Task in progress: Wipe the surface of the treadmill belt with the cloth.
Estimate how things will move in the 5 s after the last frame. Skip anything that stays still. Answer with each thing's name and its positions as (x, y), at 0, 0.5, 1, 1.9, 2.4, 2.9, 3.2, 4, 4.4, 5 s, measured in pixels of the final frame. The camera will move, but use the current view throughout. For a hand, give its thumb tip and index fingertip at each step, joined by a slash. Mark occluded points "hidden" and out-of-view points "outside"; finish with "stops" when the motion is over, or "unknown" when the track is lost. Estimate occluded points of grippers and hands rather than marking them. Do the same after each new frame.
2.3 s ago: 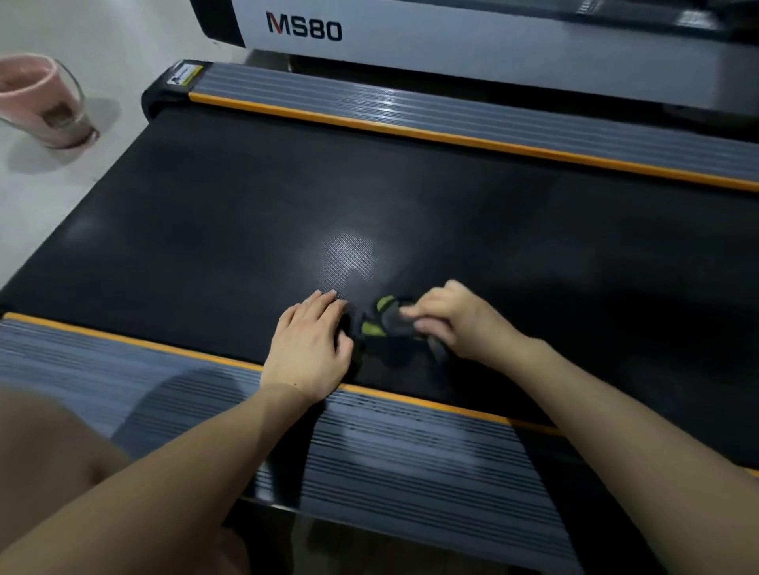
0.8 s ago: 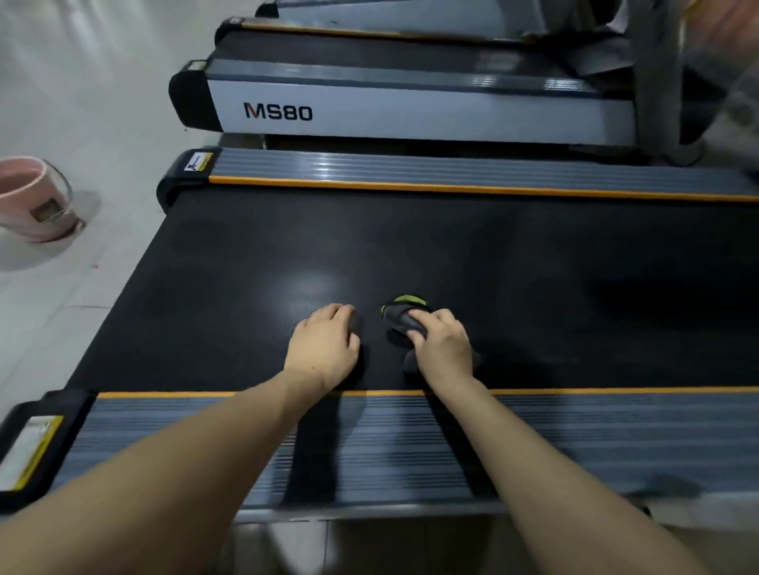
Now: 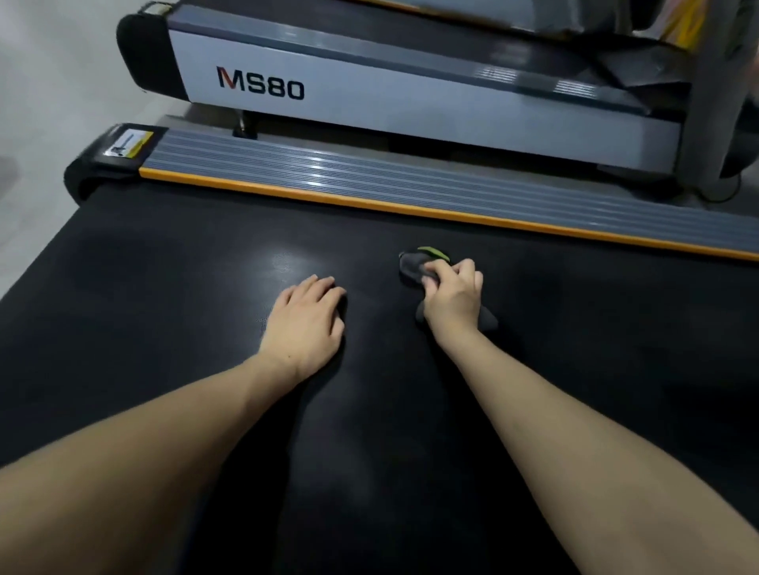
dark gray and green cloth: (432, 273) (357, 232) (427, 236) (354, 228) (325, 228) (303, 231) (458, 254) (311, 249) (448, 267) (462, 288)
left hand: (336, 315)/(340, 297) (262, 275)/(271, 262) (262, 272)/(268, 258) stops
right hand: (427, 277)/(425, 273) (346, 231)/(346, 225) (417, 243)/(420, 235) (358, 234)/(356, 228) (321, 238)/(317, 229) (292, 239)/(290, 234) (453, 263)/(456, 253) (304, 255)/(306, 256) (438, 279)/(442, 269) (447, 297)/(450, 287)

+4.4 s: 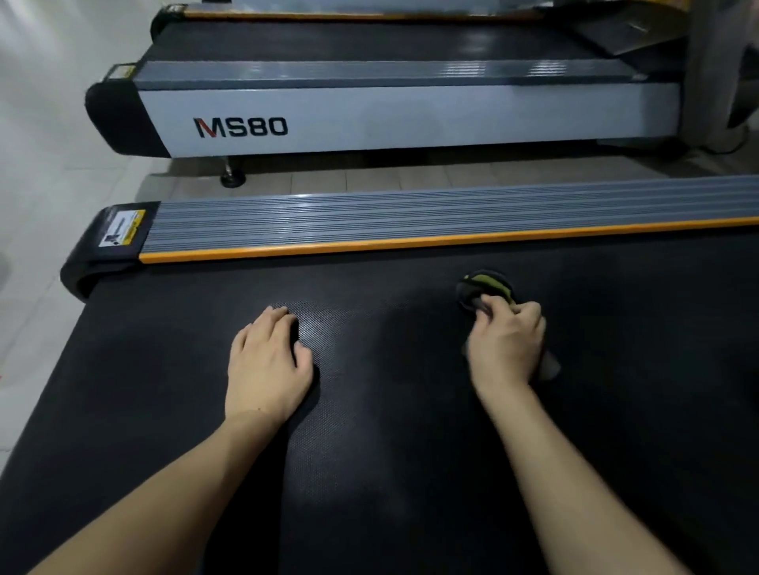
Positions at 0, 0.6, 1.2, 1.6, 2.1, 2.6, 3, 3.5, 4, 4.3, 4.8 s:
dark gray and green cloth: (492, 301) (513, 322) (479, 354) (512, 363) (403, 380) (354, 417) (335, 285) (319, 275) (346, 321) (358, 463) (333, 440)
left hand: (298, 343)/(292, 325) (294, 343)/(293, 326) (280, 460)/(280, 413) (281, 461)/(284, 419) (279, 454)/(277, 419) (281, 454)/(273, 416) (287, 451)/(278, 414) (286, 448)/(278, 412) (283, 449)/(278, 410) (282, 457)/(278, 413) (249, 561)/(255, 501)
right hand: (484, 316)/(485, 304) (498, 335)/(499, 323) (458, 367)/(458, 358) (504, 377)/(501, 362) (407, 398)/(397, 383) (354, 437)/(341, 419) (333, 295)/(326, 288) (317, 278)/(311, 271) (344, 329)/(338, 316) (364, 478)/(350, 461) (333, 458)/(324, 441)

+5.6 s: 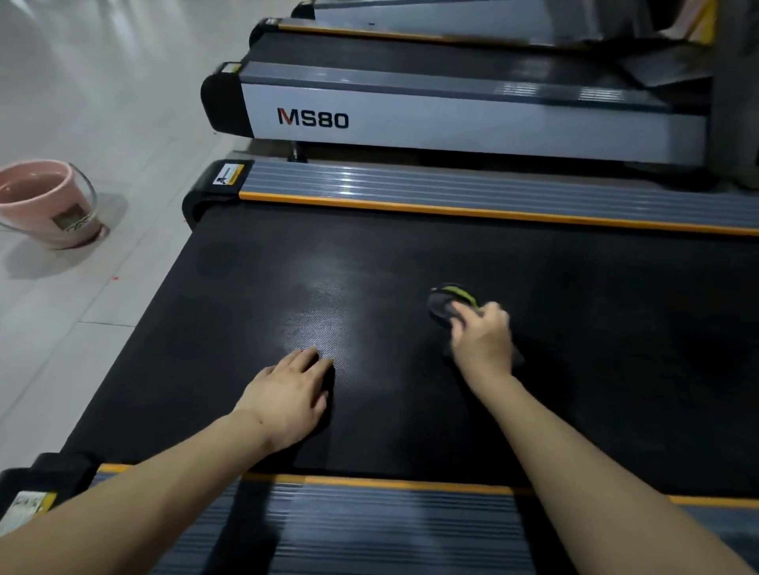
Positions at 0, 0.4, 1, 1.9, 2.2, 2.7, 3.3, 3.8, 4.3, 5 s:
dark gray and green cloth: (459, 311) (361, 316) (334, 326) (479, 341) (323, 346) (370, 360) (361, 379) (442, 380) (455, 377) (384, 422)
left hand: (326, 387)/(330, 354) (309, 380)/(308, 350) (291, 384)/(285, 356) (287, 398)/(290, 363) (275, 410)/(276, 379) (273, 415)/(278, 390) (274, 413)/(279, 397) (274, 415)/(279, 405) (272, 416)/(278, 403) (242, 426)/(248, 406)
right hand: (456, 324)/(457, 309) (359, 329)/(358, 314) (330, 341)/(328, 327) (474, 356)/(494, 338) (311, 367)/(321, 339) (354, 375)/(373, 364) (353, 409)/(368, 384) (432, 398)/(451, 382) (457, 393)/(466, 375) (392, 424)/(381, 413)

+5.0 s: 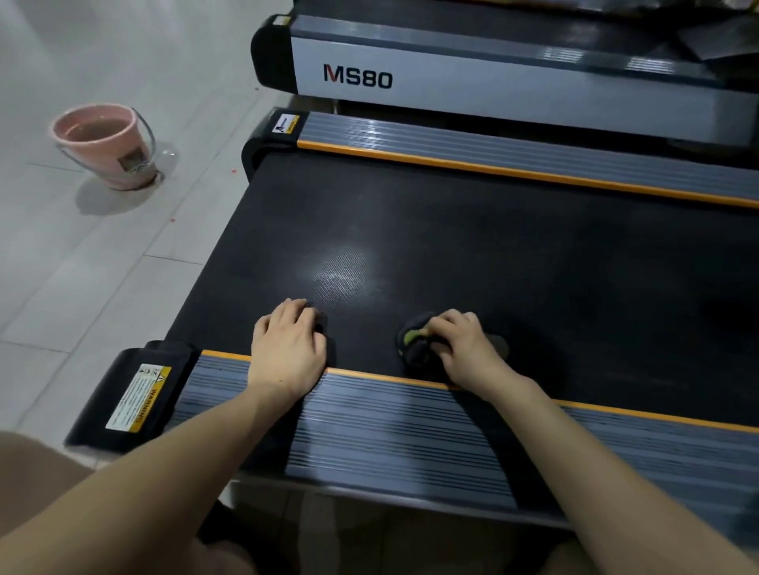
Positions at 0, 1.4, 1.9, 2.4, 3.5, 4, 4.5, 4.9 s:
dark gray and green cloth: (429, 343) (387, 351) (457, 328) (381, 290) (355, 172) (329, 185) (294, 202) (274, 202)
left hand: (313, 332)/(315, 319) (316, 332)/(320, 323) (316, 333)/(319, 325) (318, 331)/(322, 318) (292, 202)/(294, 201) (255, 206)/(263, 204) (243, 212)/(252, 208) (236, 219)/(242, 209)
right hand: (436, 344)/(427, 335) (400, 362)/(381, 349) (469, 331)/(455, 314) (379, 299)/(374, 280) (353, 168)/(354, 163) (329, 184)/(328, 176) (300, 203)/(298, 197) (278, 209)/(278, 202)

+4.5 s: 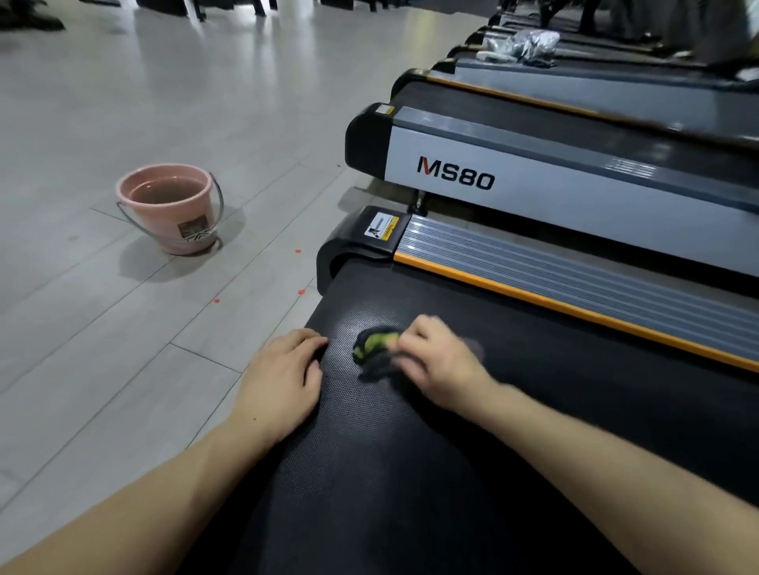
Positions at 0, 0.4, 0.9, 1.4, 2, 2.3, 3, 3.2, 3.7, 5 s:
dark gray and green cloth: (389, 353) (361, 349) (341, 323) (335, 311) (437, 293) (421, 400) (517, 318) (487, 391) (476, 411) (381, 326)
left hand: (314, 362)/(325, 345) (300, 368)/(310, 346) (303, 369)/(309, 344) (304, 370)/(309, 347) (315, 384)/(323, 365) (359, 411)/(366, 388) (361, 418)/(367, 394) (362, 415)/(368, 393) (360, 417)/(366, 394) (258, 435)/(277, 400)
right hand: (397, 356)/(396, 346) (363, 362)/(365, 348) (340, 337)/(340, 325) (341, 317)/(338, 304) (439, 298)/(445, 293) (430, 415)/(431, 406) (512, 319)/(519, 315) (489, 402)/(492, 394) (479, 421)/(486, 413) (379, 329)/(386, 323)

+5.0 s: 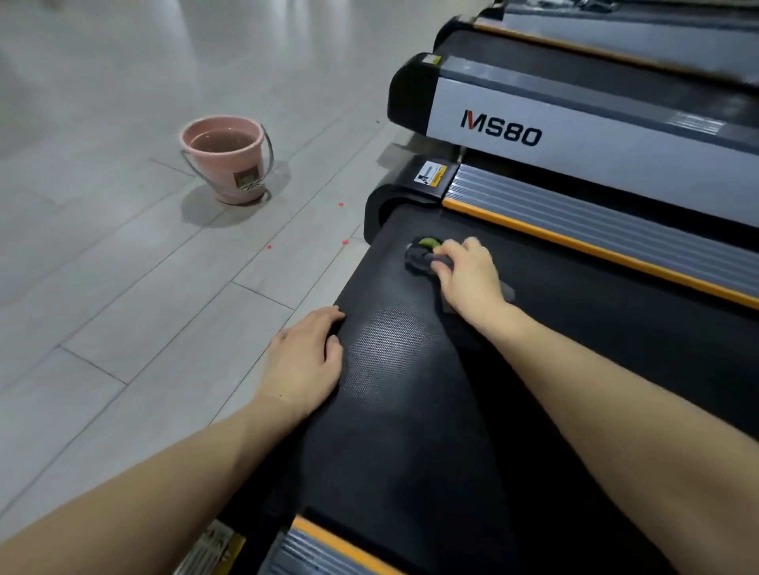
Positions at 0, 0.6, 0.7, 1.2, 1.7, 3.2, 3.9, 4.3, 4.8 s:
dark gray and green cloth: (433, 260) (398, 249) (351, 303) (386, 360) (433, 444) (535, 499) (545, 499) (560, 561) (384, 450)
left hand: (331, 339)/(343, 316) (325, 334)/(329, 308) (320, 332)/(323, 306) (335, 333)/(339, 309) (381, 369)/(385, 339) (437, 489)/(437, 455) (434, 525)/(433, 476) outside/(380, 554) (254, 559)/(255, 488)
right hand: (431, 262)/(438, 258) (386, 252)/(389, 247) (350, 313)/(344, 300) (389, 371)/(384, 358) (436, 466)/(431, 449) (547, 513)/(542, 500) (562, 515)/(551, 490) outside/(574, 572) (379, 463)/(373, 448)

